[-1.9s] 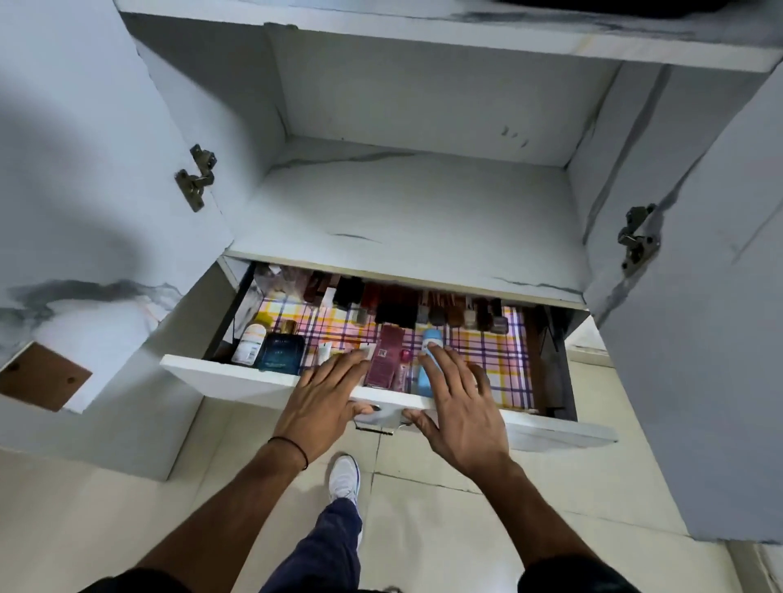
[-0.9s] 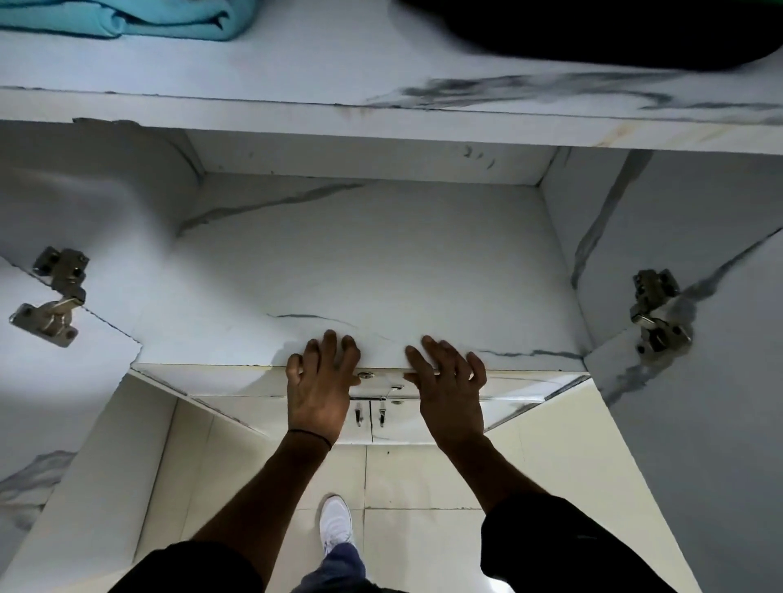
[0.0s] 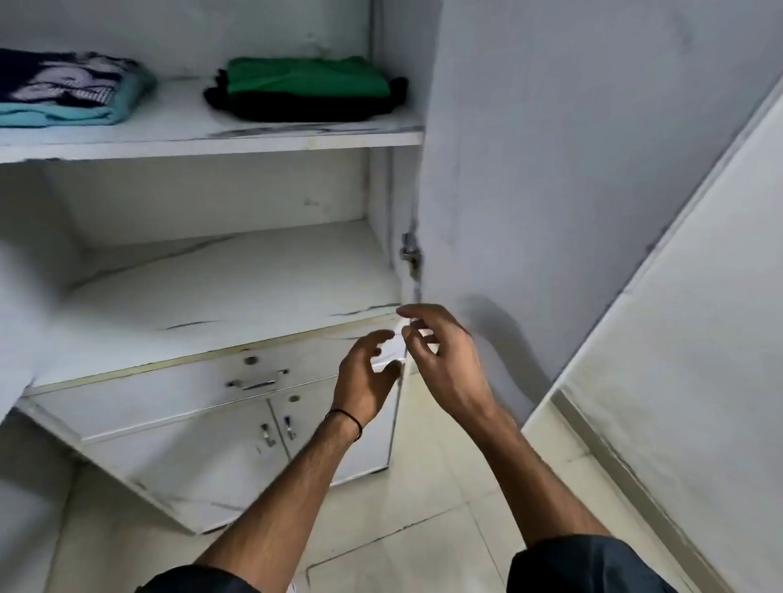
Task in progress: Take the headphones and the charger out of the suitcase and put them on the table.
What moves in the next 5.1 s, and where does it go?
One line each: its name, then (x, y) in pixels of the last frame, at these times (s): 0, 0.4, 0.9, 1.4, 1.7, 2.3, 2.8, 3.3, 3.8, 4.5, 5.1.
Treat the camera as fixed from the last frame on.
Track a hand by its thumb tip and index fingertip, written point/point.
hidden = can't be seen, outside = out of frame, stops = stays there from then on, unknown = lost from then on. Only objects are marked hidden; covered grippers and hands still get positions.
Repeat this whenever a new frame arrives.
marble-patterned wardrobe door: (569, 159) (569, 159) (540, 99) (315, 57) (314, 46) (317, 49) (317, 49) (317, 49) (317, 49) (309, 82) (288, 79)
marble-patterned wardrobe door: (17, 324) (17, 324) (17, 324) (17, 324) (17, 324) (17, 324) (17, 324) outside outside outside outside
left hand: (395, 363)/(392, 335) (595, 333)/(550, 269) (516, 365)/(473, 287) (240, 280)/(236, 303) (223, 245)/(226, 258) (216, 246)/(215, 247) outside unknown
right hand: (409, 327)/(397, 310) (703, 268)/(711, 238) (589, 207)/(557, 201) (194, 107)/(226, 156) (174, 90)/(207, 127) (177, 126)/(201, 122) outside unknown

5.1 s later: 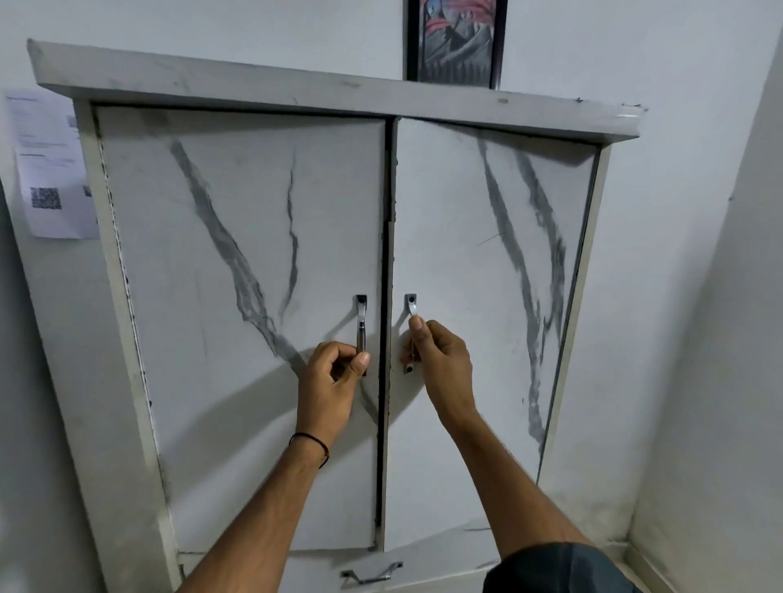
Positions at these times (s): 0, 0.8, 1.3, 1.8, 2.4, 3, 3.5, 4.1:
marble-patterned wardrobe door: (257, 333) (254, 315) (272, 342) (272, 342) hidden hidden hidden hidden
left hand: (366, 356)/(362, 362) (369, 346)/(361, 348) (356, 407)/(354, 389) unknown
right hand: (415, 315)/(410, 353) (397, 305)/(396, 336) (402, 363)/(412, 357) unknown

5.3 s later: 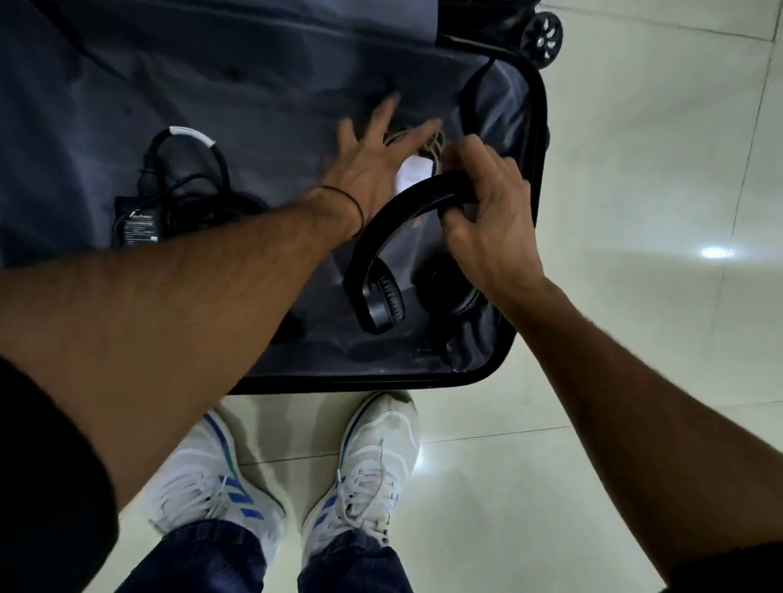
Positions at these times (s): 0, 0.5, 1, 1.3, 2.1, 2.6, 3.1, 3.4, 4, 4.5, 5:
black headphones: (414, 251) (410, 249) (56, 324) hidden hidden hidden hidden hidden hidden hidden hidden
white charger with cable: (414, 169) (299, 148) hidden hidden hidden hidden hidden hidden hidden hidden hidden
left hand: (417, 203)/(431, 122) (326, 193)/(305, 109) unknown
right hand: (455, 206)/(445, 178) (474, 243)/(462, 223) unknown

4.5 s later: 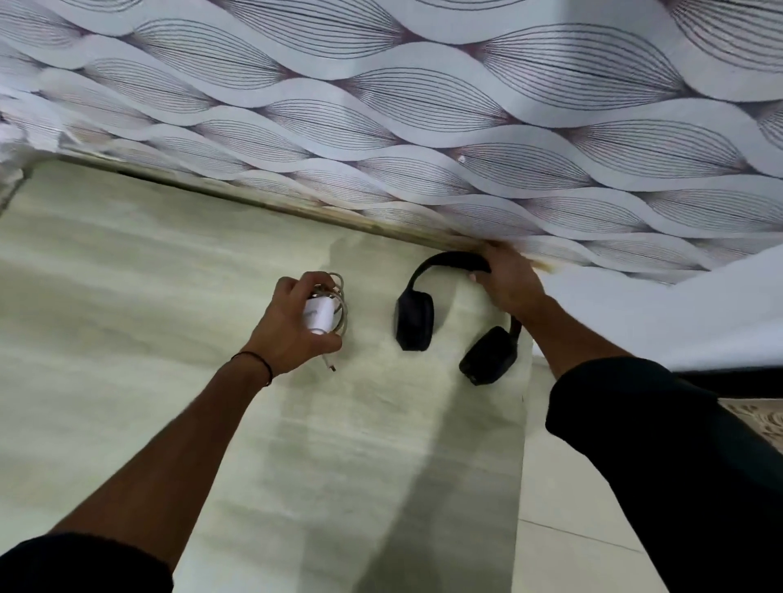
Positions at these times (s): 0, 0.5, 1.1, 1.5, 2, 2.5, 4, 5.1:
white charger with cable: (322, 313) (222, 320) (63, 271) (53, 186) (42, 195) stops
left hand: (337, 340)/(334, 285) (244, 343)/(234, 290) (83, 287)/(65, 240) (66, 202)/(72, 164) (59, 228)/(43, 205) (58, 514)/(59, 486) outside outside
right hand: (469, 279)/(470, 252) (295, 286)/(294, 262) (140, 288)/(146, 248) (140, 285)/(146, 245) (143, 289)/(150, 249) (127, 414)/(150, 376) outside outside

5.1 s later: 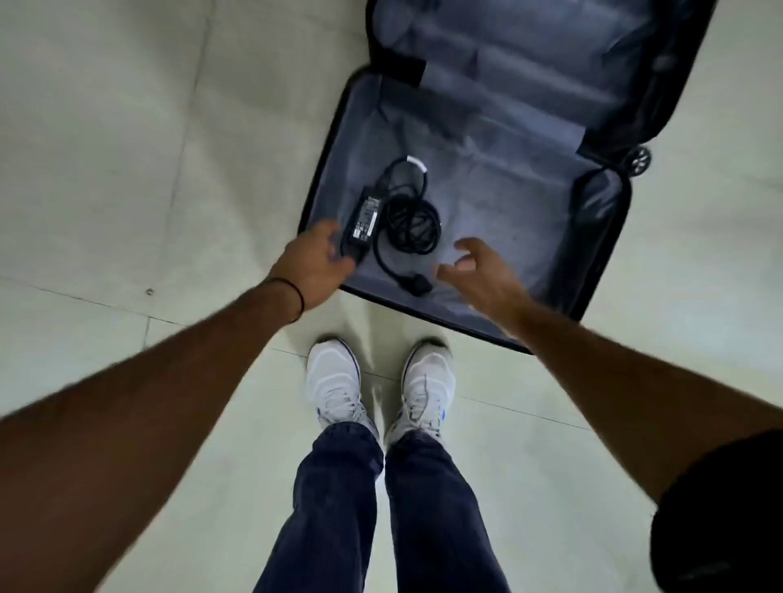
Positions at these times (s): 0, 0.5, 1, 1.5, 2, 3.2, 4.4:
black laptop charger with coiled cable: (391, 224) (394, 218) (414, 231) hidden hidden hidden hidden
left hand: (348, 262)/(341, 235) (381, 239)/(349, 197) (359, 285)/(321, 243) unknown
right hand: (431, 267)/(452, 246) (400, 239)/(425, 221) (488, 247)/(474, 222) unknown

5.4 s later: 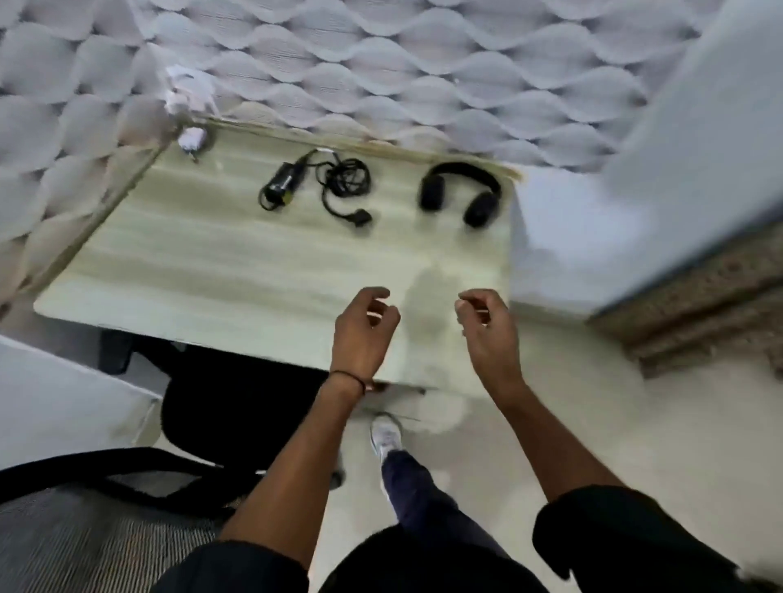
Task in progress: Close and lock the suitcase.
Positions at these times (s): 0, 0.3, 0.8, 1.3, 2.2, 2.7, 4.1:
left hand: (393, 311)/(392, 298) (571, 461)/(578, 453) outside outside outside outside outside
right hand: (460, 302)/(457, 300) (668, 484)/(658, 481) outside outside outside outside outside

